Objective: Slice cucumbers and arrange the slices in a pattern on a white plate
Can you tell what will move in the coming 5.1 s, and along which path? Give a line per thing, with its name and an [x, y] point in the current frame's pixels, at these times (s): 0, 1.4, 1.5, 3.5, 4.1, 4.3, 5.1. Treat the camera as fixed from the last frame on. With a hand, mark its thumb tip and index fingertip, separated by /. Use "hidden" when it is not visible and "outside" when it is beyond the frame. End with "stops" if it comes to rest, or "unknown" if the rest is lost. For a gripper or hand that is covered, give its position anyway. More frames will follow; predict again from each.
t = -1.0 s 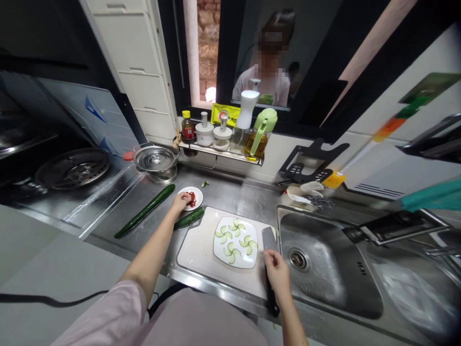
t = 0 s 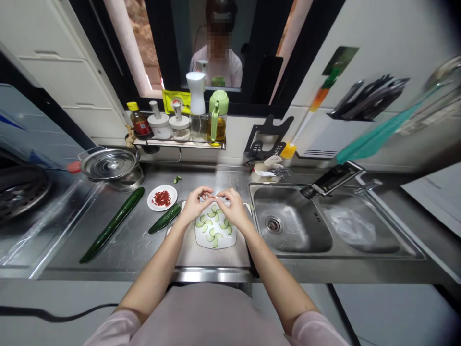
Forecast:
small red chili piece: [214, 197] [214, 210] stops
left hand: [214, 198]/[212, 192] [212, 209]/[213, 208] [212, 210]/[213, 209] [165, 193]/[164, 192] [165, 197]/[167, 197] [168, 195]/[168, 197] [173, 185]/[175, 187]
right hand: [218, 198]/[216, 198] [218, 210]/[218, 213] [218, 210]/[218, 213] [246, 217]/[246, 219] [248, 222]/[249, 223] [251, 223]/[251, 223] [248, 225]/[248, 227]

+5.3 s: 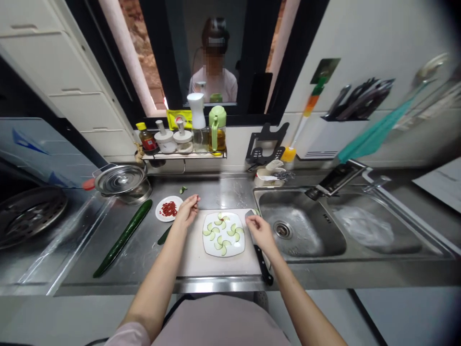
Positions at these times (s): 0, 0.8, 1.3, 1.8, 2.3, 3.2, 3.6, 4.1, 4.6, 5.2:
small red chili piece: [198, 197] [236, 211] [232, 226] [235, 230] stops
left hand: [197, 197]/[198, 196] [235, 212]/[235, 207] [229, 226]/[230, 224] [232, 228]/[233, 230] [234, 229]/[234, 232] [233, 230]/[233, 232] [225, 219]/[225, 218] [194, 208]/[194, 207] [175, 205]/[176, 205] [177, 204]/[177, 204]
right hand: [247, 220]/[246, 222] [238, 215]/[236, 217] [239, 229]/[238, 231] [237, 230]/[237, 232] [238, 229]/[238, 231] [240, 235]/[240, 236] [250, 230]/[248, 231] [249, 226]/[247, 229] [244, 230]/[244, 233] [251, 234]/[251, 236]

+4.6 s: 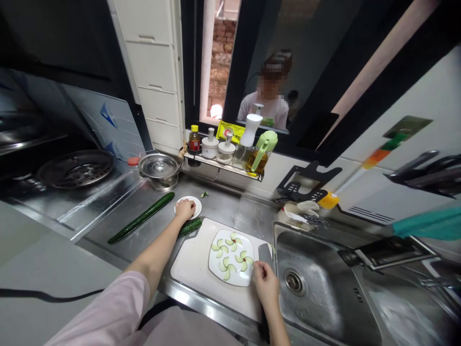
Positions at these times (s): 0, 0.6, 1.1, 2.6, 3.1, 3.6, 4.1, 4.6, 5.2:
small red chili piece: hidden hidden [195, 199] [230, 240] [224, 262] [227, 267] stops
left hand: [193, 207]/[194, 208] [195, 207]/[194, 207] [198, 200]/[196, 197] [228, 249]/[230, 238] [222, 262]/[223, 259] [225, 264]/[225, 264] [224, 265]/[223, 268] [225, 265]/[223, 269] [217, 258]/[221, 258]
right hand: [256, 263]/[254, 267] [264, 272]/[261, 274] [257, 270]/[255, 272] [239, 251]/[238, 254] [231, 268]/[229, 270] [230, 268]/[228, 270] [231, 268]/[229, 268] [230, 267]/[228, 268] [239, 266]/[237, 265]

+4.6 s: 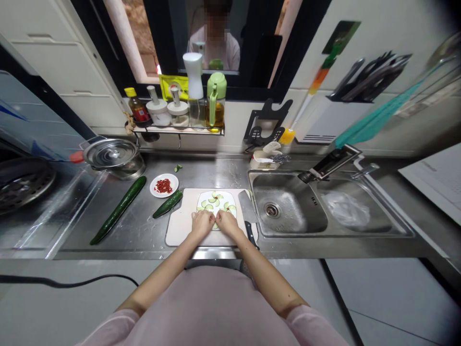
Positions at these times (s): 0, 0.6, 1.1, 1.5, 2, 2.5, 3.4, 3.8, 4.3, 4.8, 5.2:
left hand: [213, 217]/[213, 221] [205, 215]/[209, 214] [206, 220]/[213, 214] [205, 214]/[209, 210] unknown
right hand: [218, 218]/[217, 219] [225, 214]/[224, 214] [224, 217]/[223, 217] [228, 219]/[227, 221] [232, 216]/[232, 219] [233, 212]/[233, 216] [233, 214]/[233, 217] [235, 216]/[234, 220] [235, 217]/[235, 221] [234, 217]/[234, 220] [227, 209]/[227, 212]

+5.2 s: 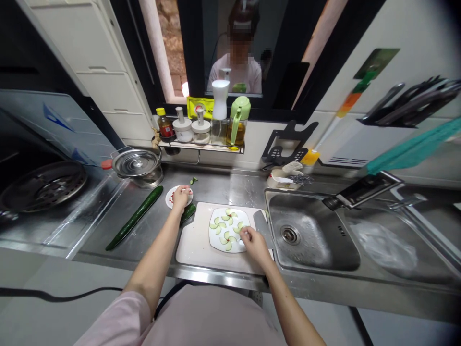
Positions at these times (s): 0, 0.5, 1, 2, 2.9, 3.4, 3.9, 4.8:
small red chili piece: [188, 190] [228, 207] [228, 214] [217, 224] [217, 223] hidden hidden [220, 231]
left hand: [189, 188]/[190, 188] [222, 201]/[222, 197] [222, 206]/[223, 201] [212, 222]/[214, 222] [214, 223]/[216, 224] [215, 223]/[216, 224] [213, 221]/[215, 221] [208, 236]/[206, 226]
right hand: [242, 232]/[240, 235] [229, 208]/[226, 208] [226, 211]/[225, 214] [221, 224]/[220, 226] [219, 224]/[219, 226] [222, 223]/[222, 224] [223, 222]/[223, 222] [256, 245]/[253, 241]

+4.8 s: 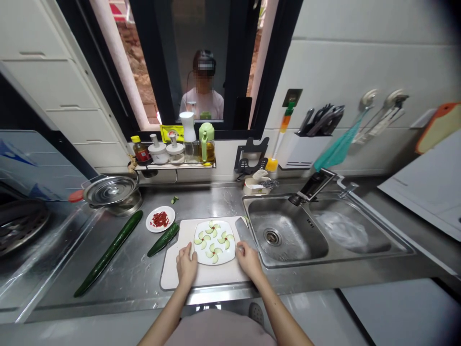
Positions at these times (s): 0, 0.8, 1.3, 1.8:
left hand: [193, 252]/[191, 242] [195, 253]/[194, 244] [197, 258]/[189, 245] [194, 265]/[185, 247]

